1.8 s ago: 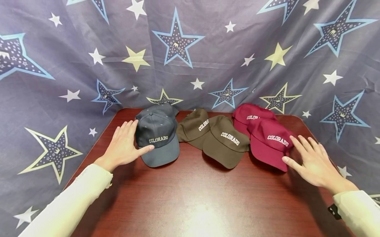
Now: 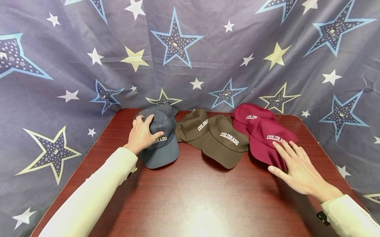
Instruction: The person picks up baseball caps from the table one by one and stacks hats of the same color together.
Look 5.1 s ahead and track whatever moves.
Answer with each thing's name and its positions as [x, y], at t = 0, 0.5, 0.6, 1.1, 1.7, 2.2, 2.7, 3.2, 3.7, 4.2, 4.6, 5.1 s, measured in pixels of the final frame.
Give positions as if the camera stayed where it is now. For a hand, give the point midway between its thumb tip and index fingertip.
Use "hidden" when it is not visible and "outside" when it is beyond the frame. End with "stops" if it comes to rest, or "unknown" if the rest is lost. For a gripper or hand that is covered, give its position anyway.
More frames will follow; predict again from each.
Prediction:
gray-blue Colorado cap: [159, 141] [158, 142] [158, 142] [156, 144] [157, 154] [162, 169] [162, 182] stops
left hand: [154, 124] [155, 127] [155, 127] [152, 130] [155, 141] [160, 154] [162, 165] [161, 163] [161, 161] [161, 160] [162, 159] [158, 149]
right hand: [265, 155] [265, 155] [265, 156] [264, 155] [264, 156] [263, 156] [261, 158] [256, 163] [247, 169] [242, 171] [240, 171] unknown

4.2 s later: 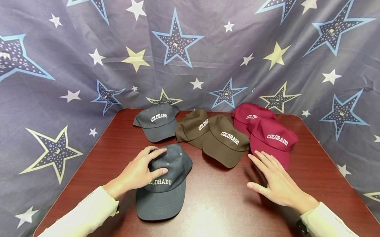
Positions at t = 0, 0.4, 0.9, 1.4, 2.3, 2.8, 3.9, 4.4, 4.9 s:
left hand: [162, 159] [163, 159] [159, 148] [152, 131] [153, 117] [155, 114] [155, 116] [152, 114] [149, 111]

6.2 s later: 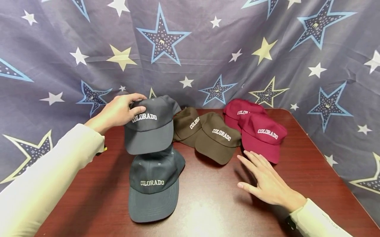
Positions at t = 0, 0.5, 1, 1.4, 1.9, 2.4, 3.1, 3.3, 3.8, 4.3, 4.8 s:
gray-blue Colorado cap: [150, 124] [149, 138] [150, 157] [154, 169] [154, 179] [154, 180] [153, 180] [152, 183] stops
left hand: [142, 104] [144, 117] [147, 135] [150, 149] [150, 161] [150, 162] [151, 161] [152, 159] [153, 154] [159, 156] [165, 157]

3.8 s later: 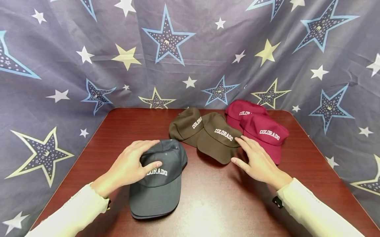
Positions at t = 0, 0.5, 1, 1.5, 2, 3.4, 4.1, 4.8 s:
olive-brown Colorado cap: [219, 138] [219, 138] [219, 138] [216, 138] [216, 138] [216, 136] [218, 154] [217, 172]
left hand: [157, 152] [163, 154] [169, 156] unknown
right hand: [229, 149] [226, 140] [223, 132] [222, 130] [223, 129] [228, 124] [225, 141] [222, 158]

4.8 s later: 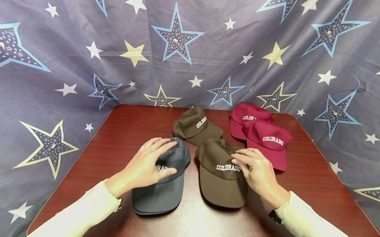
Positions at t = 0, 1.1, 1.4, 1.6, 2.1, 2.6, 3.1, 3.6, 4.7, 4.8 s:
olive-brown Colorado cap: [222, 172] [221, 180] [221, 179] [221, 179] [221, 180] [218, 181] stops
right hand: [227, 158] [223, 166] [222, 165] [222, 165] [222, 162] [217, 144] [210, 133] [201, 122] [192, 120] [192, 120]

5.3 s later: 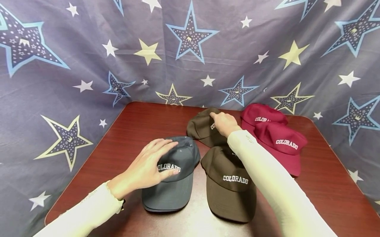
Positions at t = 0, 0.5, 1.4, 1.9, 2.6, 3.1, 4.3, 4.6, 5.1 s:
olive-brown Colorado cap: [206, 127] [210, 128] [218, 116] [222, 119] [229, 134] [233, 148] [233, 166] [233, 175] [232, 177]
right hand: [210, 120] [214, 118] [223, 106] [227, 106] [236, 119] [239, 131] [238, 153] [235, 159] [229, 164]

